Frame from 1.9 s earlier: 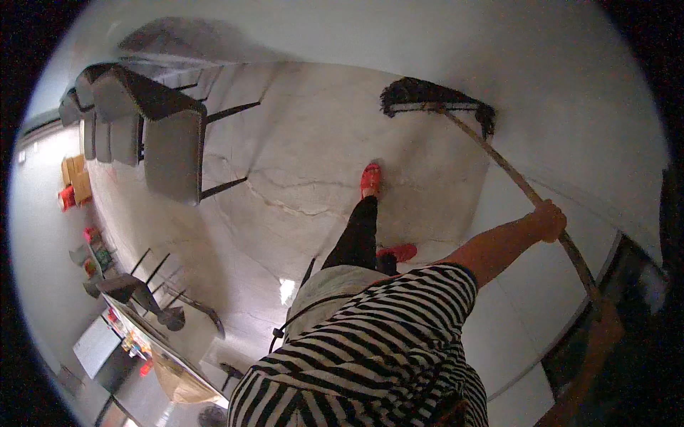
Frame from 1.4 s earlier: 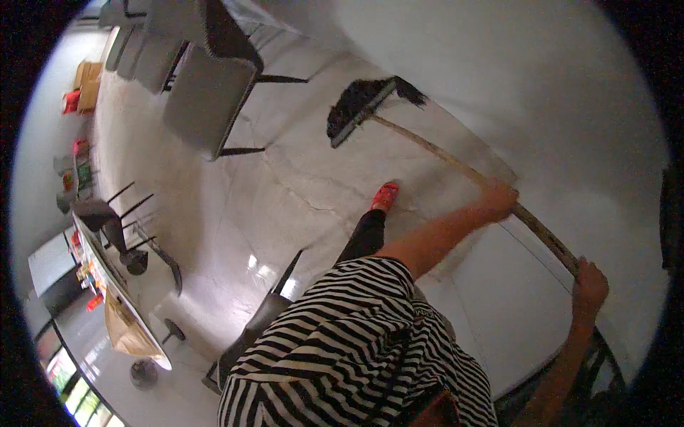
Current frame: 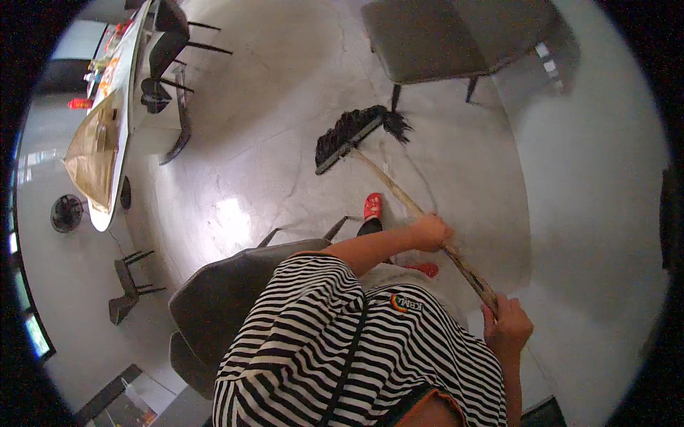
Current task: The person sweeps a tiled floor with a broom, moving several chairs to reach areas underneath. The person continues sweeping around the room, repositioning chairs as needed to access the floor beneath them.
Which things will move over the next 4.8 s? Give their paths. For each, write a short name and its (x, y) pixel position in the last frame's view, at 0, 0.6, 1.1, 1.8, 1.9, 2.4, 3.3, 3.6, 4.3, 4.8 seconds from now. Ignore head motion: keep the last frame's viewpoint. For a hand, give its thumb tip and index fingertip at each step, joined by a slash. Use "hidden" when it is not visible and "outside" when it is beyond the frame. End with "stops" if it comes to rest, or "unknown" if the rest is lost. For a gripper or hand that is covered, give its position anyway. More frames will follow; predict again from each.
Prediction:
black string mop with wooden handle: (385, 178) (278, 53) (267, 16) outside outside (219, 21) (231, 84) (217, 88) (200, 170) (203, 72)
gray padded chair with black legs: (454, 37) (454, 37) (450, 26) (464, 93) (465, 117) (453, 254) (456, 271) stops
left hand: (438, 243)/(441, 238) (315, 92)/(312, 89) (191, 41)/(196, 46) outside outside (196, 5)/(195, 12) (239, 139)/(241, 133) (231, 140)/(233, 137) (190, 246)/(196, 244) (211, 112)/(214, 109)
right hand: (489, 308)/(500, 295) (315, 96)/(319, 90) outside/(538, 3) (502, 114)/(518, 131) (493, 160)/(506, 176) (427, 337)/(426, 340) (209, 161)/(222, 144) (188, 177)/(200, 159) (160, 290)/(169, 281) (174, 131)/(187, 124)

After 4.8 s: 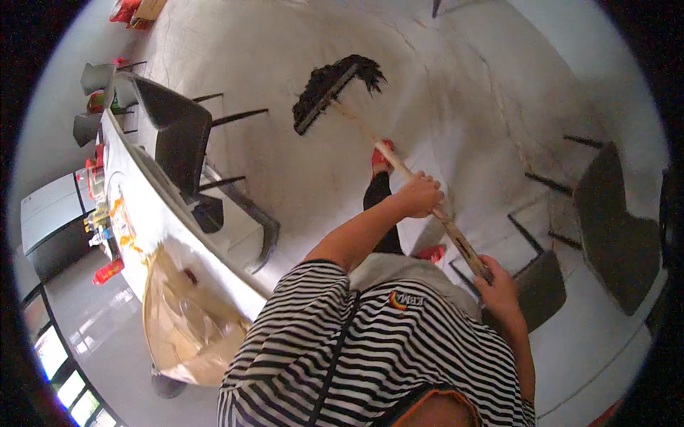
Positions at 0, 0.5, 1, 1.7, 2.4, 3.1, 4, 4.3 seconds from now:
black string mop with wooden handle: (383, 147) (293, 3) (506, 112) (579, 125) (601, 65) (644, 109) hidden hidden
left hand: (430, 204)/(432, 198) (323, 34)/(323, 28) (540, 214)/(542, 210) (583, 184)/(584, 177) (605, 124)/(603, 120) (651, 159)/(649, 157) (644, 125)/(642, 121) (658, 184)/(657, 184)
right hand: (476, 275)/(481, 254) (347, 46)/(350, 40) (604, 307)/(610, 278) (632, 247)/(638, 227) unknown

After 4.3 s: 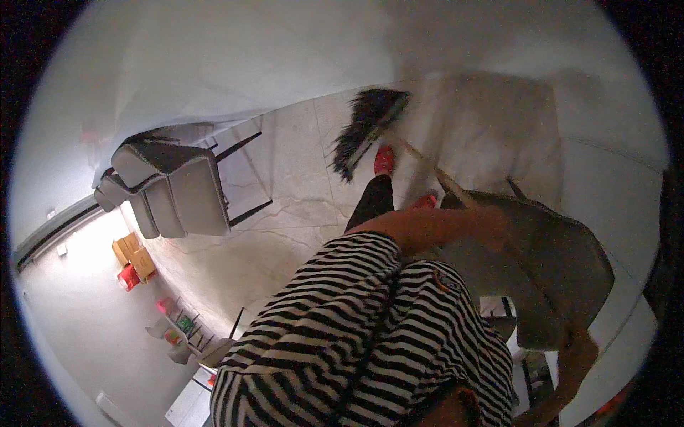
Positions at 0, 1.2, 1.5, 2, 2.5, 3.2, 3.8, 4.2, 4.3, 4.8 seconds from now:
black string mop with wooden handle: (440, 174) (297, 146) (289, 165) (437, 191) (455, 132) (287, 153) (300, 211) (326, 241) (313, 245) (239, 304)
left hand: (495, 239)/(497, 233) (363, 155)/(360, 144) (334, 175)/(332, 169) (478, 241)/(478, 232) (513, 202)/(514, 194) (352, 151)/(350, 145) (362, 209)/(359, 205) (404, 257)/(401, 249) (379, 257)/(376, 249) (268, 290)/(264, 287)
right hand: (564, 332)/(571, 318) (429, 155)/(406, 132) (390, 199)/(388, 191) (519, 341)/(523, 330) (579, 311)/(583, 299) (425, 146)/(402, 130) (418, 262)/(416, 256) (444, 337)/(441, 328) (410, 340)/(405, 330) (239, 324)/(236, 324)

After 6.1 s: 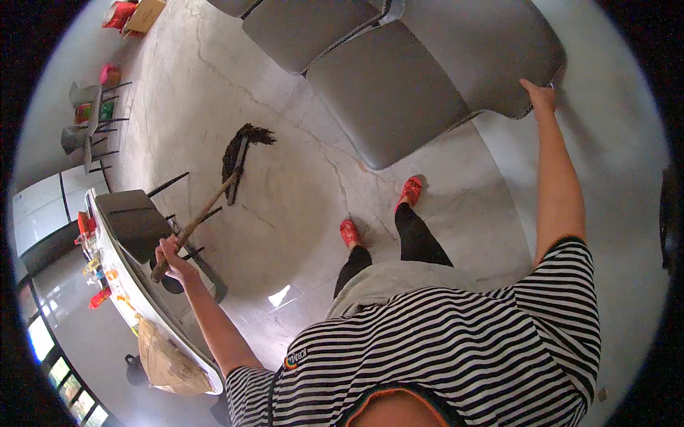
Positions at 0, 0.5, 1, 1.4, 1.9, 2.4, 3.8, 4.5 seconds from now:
black string mop with wooden handle: (212, 201) (172, 213) (197, 255) (232, 249) (251, 219) (268, 244) (496, 210) (331, 239)
gray padded chair with black legs: (433, 77) (437, 155) (455, 285) (445, 332) (434, 339) stops
left hand: (160, 241)/(171, 250) (129, 193)/(138, 203) (171, 225)/(177, 234) (243, 248)/(240, 250) (279, 233)/(278, 225) (300, 252)/(303, 245) (512, 270)/(513, 263) (365, 229)/(362, 225)
right hand: (521, 81)/(536, 86) (477, 240)/(492, 244) (444, 364)/(449, 370) (423, 401)/(424, 405) (313, 317)/(321, 308) (363, 328)/(363, 331) (556, 363)/(561, 353) (416, 309)/(417, 311)

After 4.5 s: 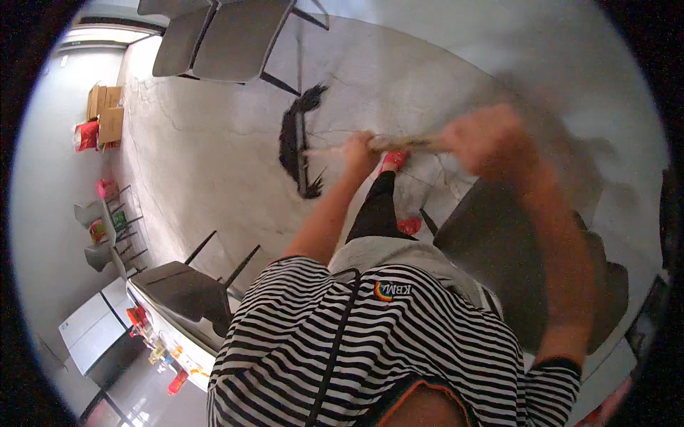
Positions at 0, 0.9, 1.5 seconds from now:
black string mop with wooden handle: (340, 151) (471, 155) (347, 120)
left hand: (379, 148)/(374, 145) (513, 213)/(515, 205) (399, 129)/(390, 126)
right hand: (463, 141)/(464, 139) (584, 300)/(586, 293) (490, 102)/(482, 97)

